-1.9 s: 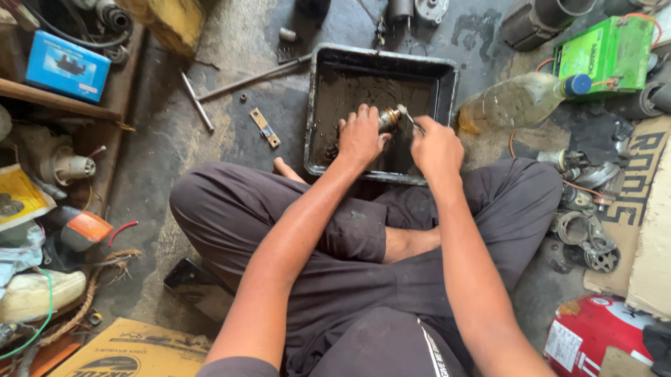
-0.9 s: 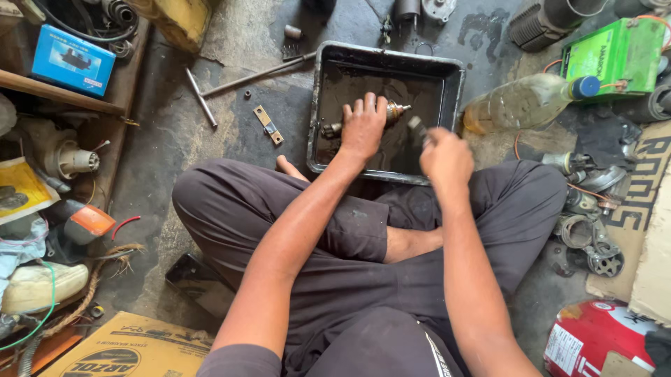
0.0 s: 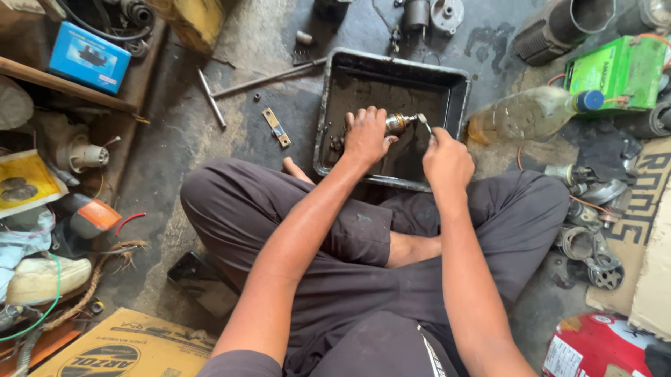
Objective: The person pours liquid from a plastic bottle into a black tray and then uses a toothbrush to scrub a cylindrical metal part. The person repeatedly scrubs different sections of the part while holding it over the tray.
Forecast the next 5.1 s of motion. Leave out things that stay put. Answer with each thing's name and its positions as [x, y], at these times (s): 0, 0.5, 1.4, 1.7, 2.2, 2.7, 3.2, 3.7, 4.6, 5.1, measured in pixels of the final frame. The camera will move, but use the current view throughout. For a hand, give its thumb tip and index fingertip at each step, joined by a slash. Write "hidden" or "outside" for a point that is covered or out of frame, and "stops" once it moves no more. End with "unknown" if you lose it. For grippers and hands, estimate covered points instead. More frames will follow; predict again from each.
cylindrical metal armature with shaft: [374, 128] [369, 138] [392, 137] [374, 135] [368, 125] [371, 126] [377, 122] [377, 117] stops
toothbrush: [431, 132] [446, 174] [449, 194] [396, 169] [384, 143] [383, 144] [385, 148] [426, 139] [381, 134] [403, 152]
left hand: [395, 137]/[380, 115] [393, 105]/[405, 92] [390, 156]/[382, 132] [378, 147]/[362, 130] [374, 140]/[361, 118] [371, 140]/[360, 114] [377, 139]/[360, 121] [382, 130]/[361, 113] [382, 134]/[363, 116] [387, 130]/[366, 114]
right hand: [430, 139]/[431, 130] [448, 182]/[451, 167] [451, 202]/[456, 188] [396, 170]/[398, 164] [386, 149]/[389, 141] [385, 150]/[384, 142] [394, 145]/[392, 138] [419, 141]/[423, 136] [388, 144]/[388, 137] [407, 153]/[410, 147]

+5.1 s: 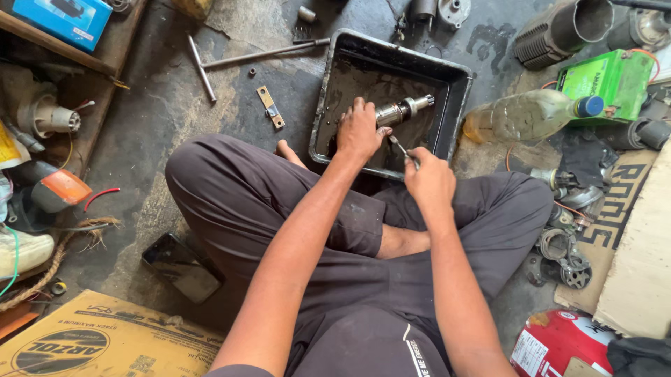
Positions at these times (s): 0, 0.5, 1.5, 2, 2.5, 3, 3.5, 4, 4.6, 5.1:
toothbrush: [407, 155] [412, 122] [411, 123] [411, 135] [420, 135] [408, 126] [410, 124] [410, 124] [430, 140] [404, 135]
left hand: [391, 131]/[372, 111] [393, 128]/[377, 104] [394, 134]/[381, 109] [392, 129]/[382, 101] stops
right hand: [411, 157]/[414, 152] [413, 132]/[415, 126] [411, 138]/[413, 134] [413, 140]/[415, 135] [421, 144]/[424, 137] [409, 136]/[412, 129] [412, 132]/[416, 126] [409, 127]/[411, 120] [426, 144]/[431, 138] [406, 135]/[410, 126]

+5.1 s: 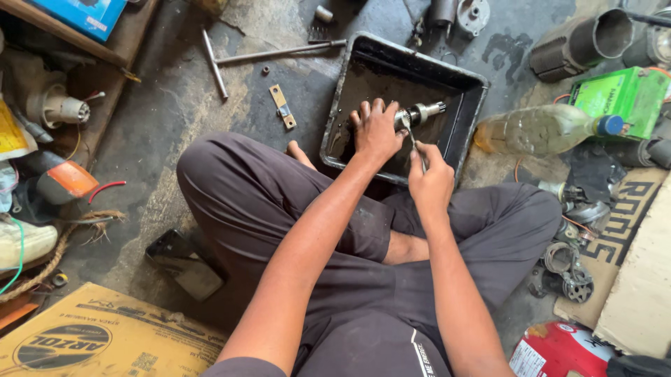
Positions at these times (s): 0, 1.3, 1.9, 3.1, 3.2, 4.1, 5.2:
toothbrush: [414, 142] [427, 133] [411, 156] [413, 128] [417, 126] [423, 131] [428, 155]
right hand: [417, 142]/[420, 133] [427, 139]/[432, 130] [414, 158]/[416, 148] [413, 134]/[418, 125] [418, 135]/[425, 126] [424, 142]/[428, 133] [432, 163]/[433, 151]

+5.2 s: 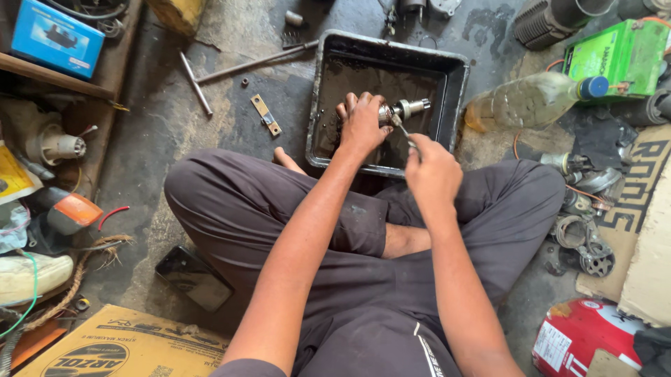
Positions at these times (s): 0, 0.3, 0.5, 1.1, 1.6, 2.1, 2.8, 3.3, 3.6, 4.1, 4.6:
toothbrush: [409, 138] [405, 131] [397, 116] [398, 123] [405, 146] [406, 130] [401, 128] [404, 144] [408, 136] [399, 127] [402, 135]
right hand: [414, 146]/[413, 133] [407, 138]/[406, 125] [400, 132]/[397, 122] [402, 140]/[400, 127] [412, 153]/[409, 145] [406, 136]/[404, 125] [402, 137]/[400, 125] [411, 145]/[407, 137] [417, 145]/[415, 134] [406, 140]/[403, 131] [407, 141]/[405, 136]

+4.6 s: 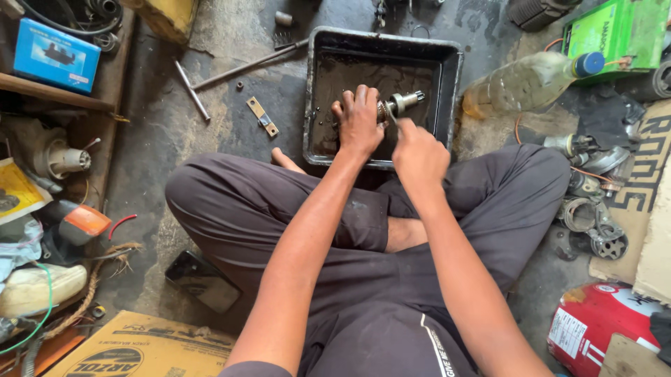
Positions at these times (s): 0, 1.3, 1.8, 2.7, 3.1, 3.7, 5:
toothbrush: [397, 124] [399, 116] [420, 123] [396, 114] [425, 128] [405, 118] [423, 128]
right hand: [402, 129]/[400, 124] [405, 120]/[404, 115] [418, 127]/[420, 119] [398, 121]/[398, 111] [425, 133]/[427, 128] [404, 121]/[404, 114] [423, 131]/[425, 126]

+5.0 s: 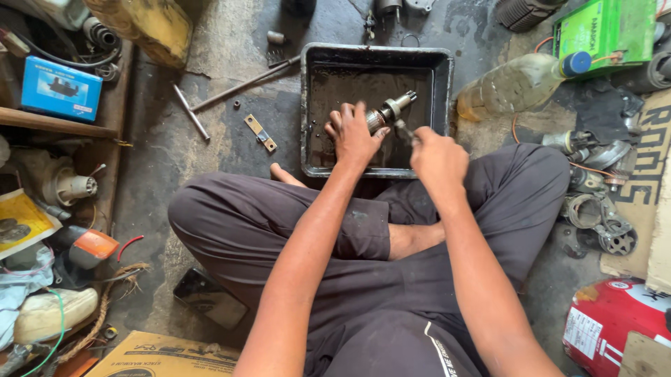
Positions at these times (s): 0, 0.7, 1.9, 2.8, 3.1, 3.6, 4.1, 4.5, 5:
cylindrical metal armature with shaft: [373, 118] [375, 116] [357, 103] [366, 102] [369, 96] [381, 96] [381, 93] [374, 95] [373, 90]
toothbrush: [413, 137] [400, 133] [389, 132] [407, 154] [391, 137] [408, 117] [408, 111] [404, 120] [386, 146]
left hand: [385, 132]/[362, 104] [381, 133]/[373, 105] [364, 112]/[364, 86] [371, 108]/[372, 75] [384, 105]/[371, 74] [388, 108]/[385, 72] [383, 111]/[389, 71] [388, 104]/[377, 61] [387, 105]/[377, 66]
right hand: [414, 140]/[415, 135] [407, 140]/[408, 136] [391, 138]/[391, 119] [408, 147]/[406, 131] [395, 149]/[390, 138] [410, 133]/[413, 114] [407, 128]/[410, 108] [407, 126]/[407, 107] [392, 145]/[388, 136]

